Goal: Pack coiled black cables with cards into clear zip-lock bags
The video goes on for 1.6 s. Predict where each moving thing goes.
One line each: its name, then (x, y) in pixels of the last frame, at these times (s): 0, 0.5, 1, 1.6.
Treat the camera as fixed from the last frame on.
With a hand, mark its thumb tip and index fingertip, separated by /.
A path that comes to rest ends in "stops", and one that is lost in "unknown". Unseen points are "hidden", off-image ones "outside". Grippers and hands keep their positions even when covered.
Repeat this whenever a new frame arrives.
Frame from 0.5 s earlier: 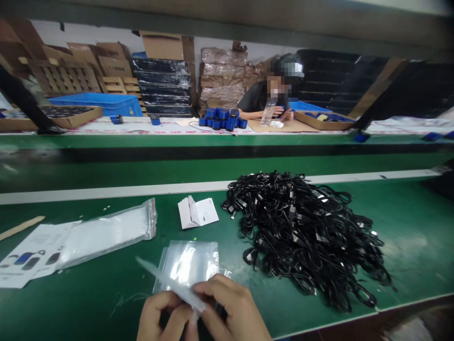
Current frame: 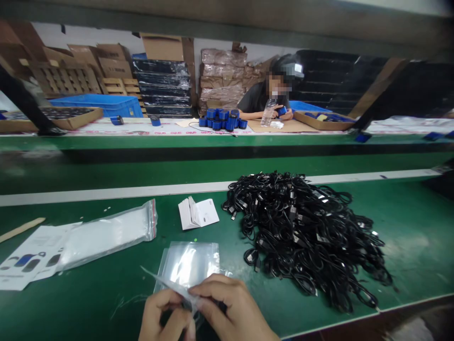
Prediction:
clear zip-lock bag: (172, 287) (184, 284) stops
coiled black cable: hidden hidden (233, 227) (206, 295)
white printed card: (175, 288) (177, 280) stops
right hand: (196, 302)/(182, 302) (239, 250)/(223, 244) (237, 232)/(233, 237) (211, 299)/(198, 307)

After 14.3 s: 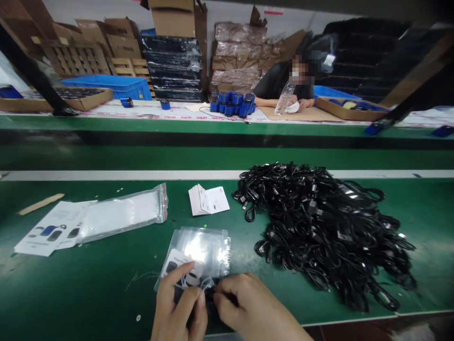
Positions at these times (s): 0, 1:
clear zip-lock bag: (184, 277) (200, 275)
coiled black cable: (207, 290) (198, 270)
white printed card: (182, 271) (196, 272)
left hand: (193, 292)/(204, 298) (199, 298)/(213, 313)
right hand: (220, 297)/(230, 321) (216, 283)/(224, 272)

